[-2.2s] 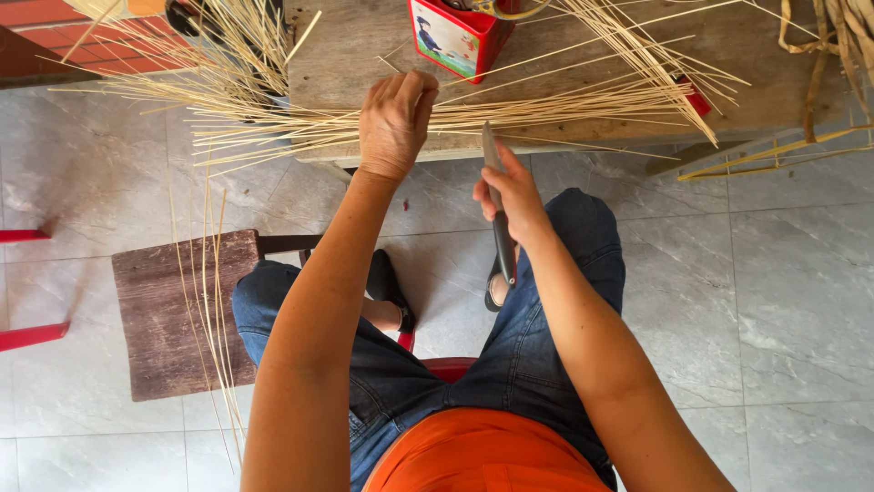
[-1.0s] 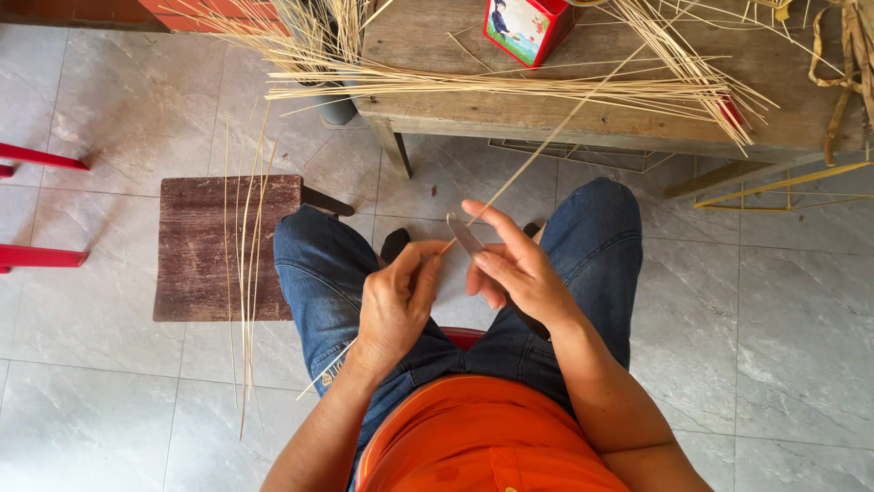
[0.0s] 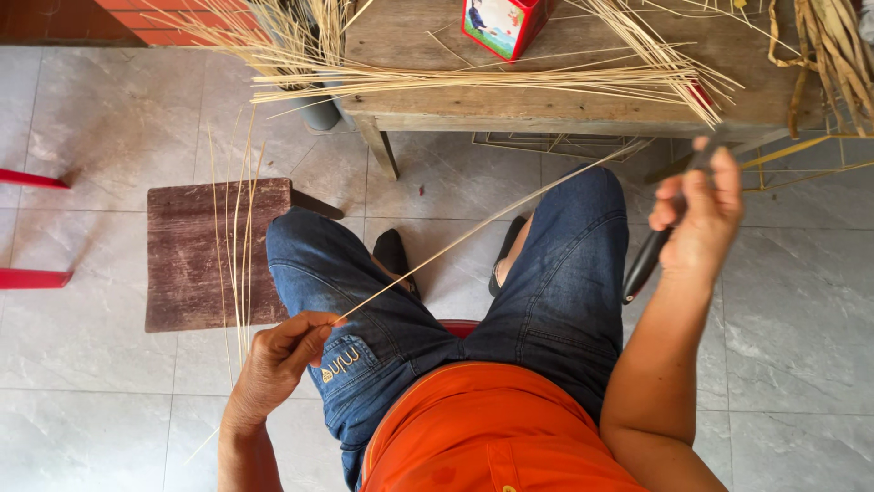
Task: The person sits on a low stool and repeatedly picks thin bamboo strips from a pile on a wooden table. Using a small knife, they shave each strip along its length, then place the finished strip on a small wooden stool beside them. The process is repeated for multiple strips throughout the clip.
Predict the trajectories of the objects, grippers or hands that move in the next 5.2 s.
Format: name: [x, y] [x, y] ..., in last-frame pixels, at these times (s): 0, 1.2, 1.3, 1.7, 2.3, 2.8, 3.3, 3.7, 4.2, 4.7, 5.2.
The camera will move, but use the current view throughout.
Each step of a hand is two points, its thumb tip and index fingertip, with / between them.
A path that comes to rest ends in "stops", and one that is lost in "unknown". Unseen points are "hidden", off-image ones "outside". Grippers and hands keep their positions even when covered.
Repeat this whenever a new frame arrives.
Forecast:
small black-handled knife: [671, 219] [568, 231] [588, 227] [671, 226] [538, 262] [553, 239] [527, 262] [524, 259] [556, 229] [491, 271] [516, 261]
thin bamboo strip: [417, 267] [489, 225] [475, 239] [364, 246] [557, 188] [556, 180] [493, 188] [546, 178] [536, 185] [529, 183] [537, 166]
left hand: [331, 334]/[340, 323] [385, 307]/[390, 292] [371, 313]/[376, 300] [325, 300]/[329, 283] [424, 277]/[429, 272] [407, 287]/[412, 287] [419, 263]/[427, 257] [434, 270]/[441, 263] [407, 282]/[415, 278] [447, 260]/[454, 251] [437, 273]/[442, 257]
right hand: [695, 169]/[707, 140] [558, 197]/[547, 176] [583, 190]/[574, 170] [686, 177]/[692, 146] [522, 237]/[510, 205] [545, 211]/[534, 188] [513, 241]/[507, 193] [507, 235]/[494, 204] [550, 196]/[539, 173] [488, 256]/[468, 219] [501, 238]/[487, 205]

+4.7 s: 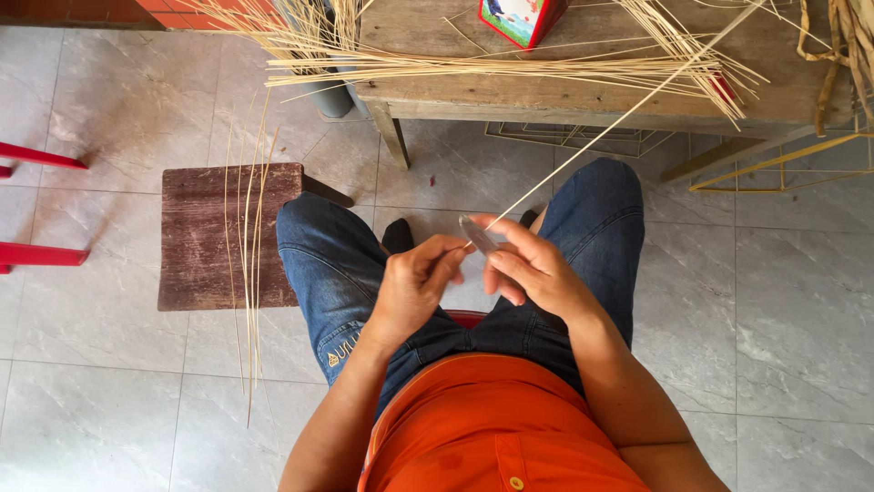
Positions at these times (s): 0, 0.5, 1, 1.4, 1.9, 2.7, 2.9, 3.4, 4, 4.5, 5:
small black-handled knife: [504, 268] [529, 258] [507, 265] [593, 229] [495, 277] [582, 232] [476, 279] [562, 229] [589, 212] [647, 205] [582, 219]
thin bamboo strip: [546, 179] [554, 162] [521, 165] [559, 189] [517, 176] [462, 202] [510, 174] [533, 194] [520, 197] [239, 267] [234, 238]
left hand: [460, 255]/[468, 246] [449, 268]/[455, 252] [464, 257]/[459, 252] [431, 284]/[430, 279] [455, 275]/[458, 263] [401, 282]/[405, 273] [438, 277]/[442, 267] [373, 311]/[376, 304] [388, 295]/[403, 286] [230, 322]/[245, 310] [234, 296]/[230, 290]
right hand: [501, 252]/[483, 215] [515, 234]/[502, 201] [489, 250]/[471, 225] [588, 191]/[578, 162] [483, 267]/[466, 234] [567, 201]/[570, 153] [467, 274]/[448, 242] [553, 197]/[541, 172] [584, 177]/[576, 152] [665, 156]/[668, 137] [579, 177]/[576, 161]

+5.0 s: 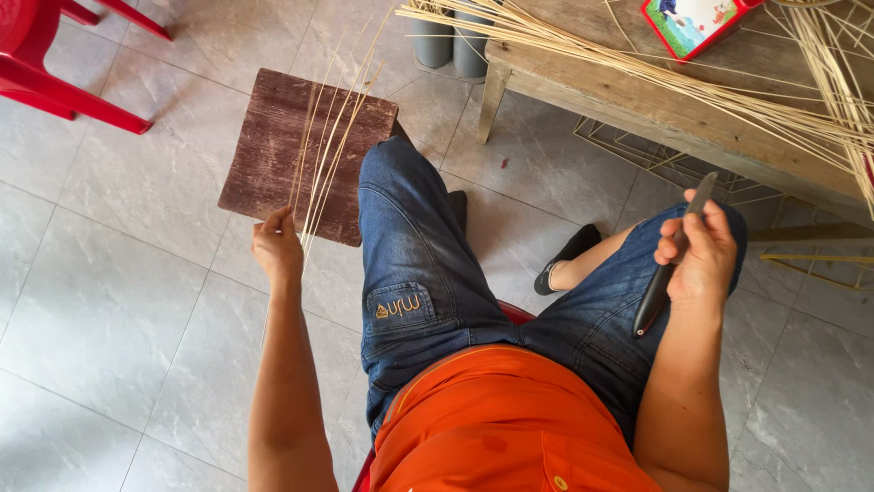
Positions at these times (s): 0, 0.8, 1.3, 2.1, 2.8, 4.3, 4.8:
small black-handled knife: [675, 254] [598, 259] [586, 262] [582, 260] [595, 251] [613, 219] [597, 238]
thin bamboo strip: hidden hidden hidden hidden hidden [727, 22] [869, 127]
left hand: [288, 215]/[286, 207] [551, 243]/[546, 221] [569, 248]/[555, 239] [563, 237]/[562, 234] [582, 233]/[576, 220] [684, 17]/[684, 13] [816, 107]/[868, 97]
right hand: [690, 210]/[692, 192] [600, 223]/[580, 214] [584, 227]/[565, 221] [577, 225]/[557, 218] [593, 217]/[577, 211] [626, 183]/[608, 181] [609, 188]/[594, 189]

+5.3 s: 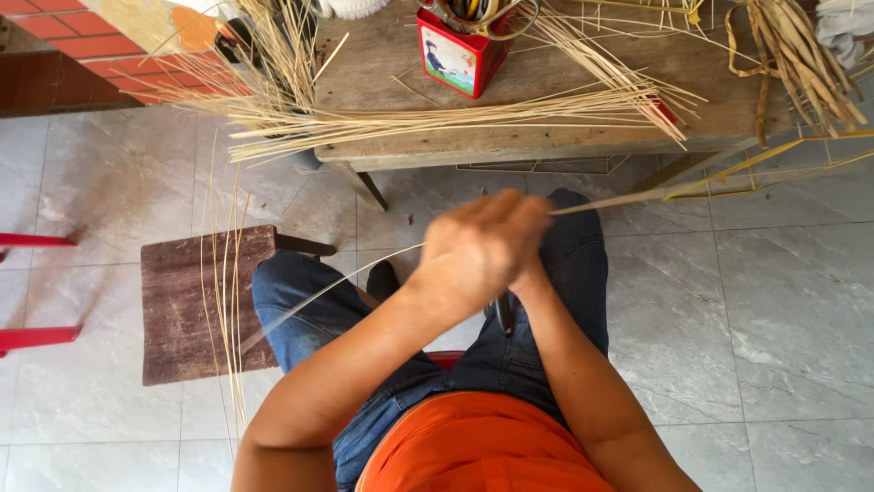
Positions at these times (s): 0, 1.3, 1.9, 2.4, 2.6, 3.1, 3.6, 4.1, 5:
small black-handled knife: [503, 298] [639, 230] [487, 311] [536, 283] [494, 305] [604, 236] [487, 305] [597, 256] [571, 262]
thin bamboo strip: [546, 213] [351, 311] [434, 290] [451, 287] [443, 286] [368, 317] [430, 295] [369, 326] [397, 335]
left hand: [529, 228]/[535, 218] [323, 347]/[323, 345] [389, 337]/[384, 336] [381, 355]/[375, 332] [407, 342]/[407, 319] [355, 344]/[364, 336] [401, 332]/[406, 324] [361, 347]/[367, 337] [377, 359]/[383, 351]
right hand: [505, 213]/[492, 205] [656, 184]/[660, 154] [470, 289]/[455, 268] [526, 254]/[516, 228] [479, 281]/[466, 257] [611, 190]/[613, 165] [469, 282]/[453, 267] [600, 215]/[599, 189] [570, 218]/[565, 199]

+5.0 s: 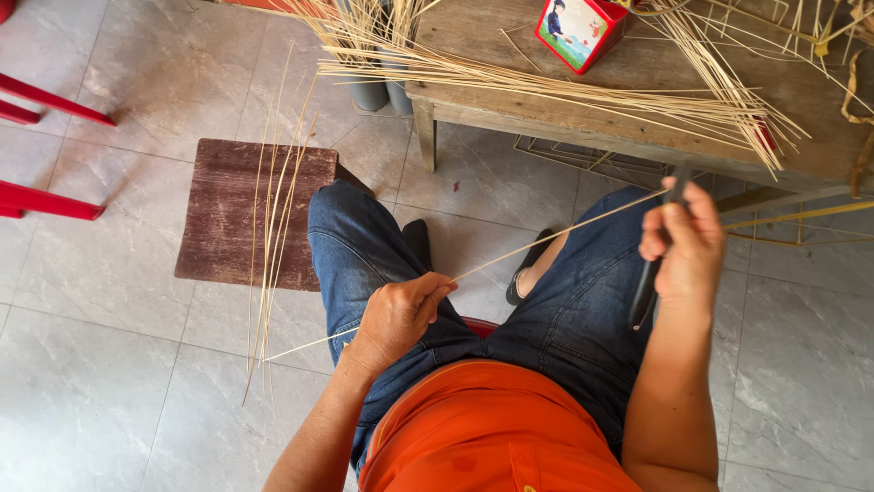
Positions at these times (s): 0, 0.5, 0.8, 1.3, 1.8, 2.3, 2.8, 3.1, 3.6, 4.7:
small black-handled knife: [658, 247] [540, 279] [591, 262] [651, 253] [561, 276] [688, 256] [545, 279] [619, 261] [627, 269] [614, 260]
thin bamboo strip: [471, 272] [567, 222] [494, 265] [434, 268] [482, 273] [428, 271] [498, 262] [474, 274] [457, 252] [559, 236]
left hand: [447, 289]/[451, 286] [489, 270]/[503, 276] [474, 281]/[485, 285] [439, 270]/[451, 276] [481, 277]/[490, 286] [436, 274]/[448, 280] [490, 272]/[499, 278] [468, 281]/[478, 288] [458, 259]/[467, 259] [470, 282]/[479, 284]
right hand: [672, 202]/[673, 182] [531, 272]/[516, 238] [584, 234]/[572, 214] [659, 218]/[659, 185] [548, 250]/[535, 230] [701, 215]/[705, 192] [527, 266]/[516, 241] [618, 230]/[610, 209] [628, 232]/[626, 194] [609, 230]/[600, 209]

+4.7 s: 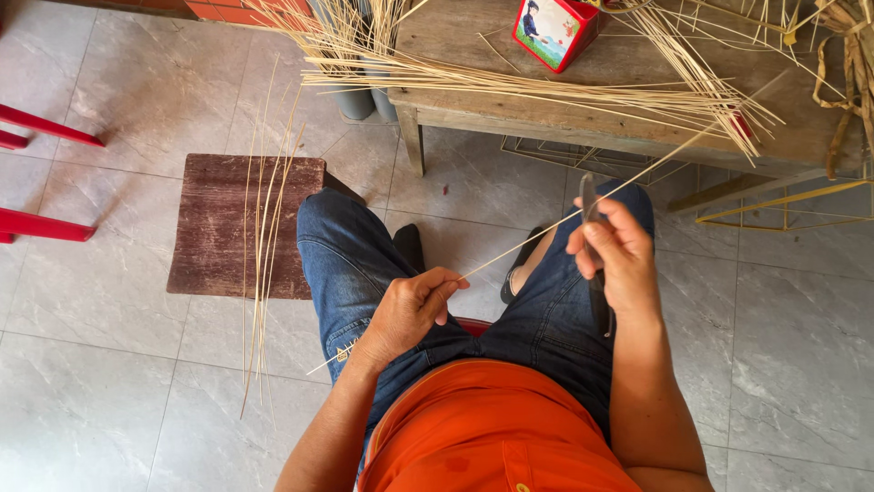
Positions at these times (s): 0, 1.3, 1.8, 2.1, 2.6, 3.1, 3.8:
small black-handled knife: [595, 254] [581, 239] [600, 221] [610, 213] [596, 219] [512, 252] [542, 233]
thin bamboo strip: [539, 234] [490, 248] [461, 263] [452, 264] [427, 257] [440, 237] [449, 241]
left hand: [455, 283]/[464, 285] [466, 269]/[477, 267] [442, 280]/[454, 280] [432, 283]/[443, 281] [413, 275]/[426, 272] [426, 257]/[432, 243] [411, 264]/[422, 252]
right hand: [588, 225]/[579, 205] [570, 214]/[560, 188] [593, 187]/[583, 164] [604, 179]/[596, 154] [589, 184]/[590, 144] [502, 245]/[506, 188] [534, 231]/[510, 206]

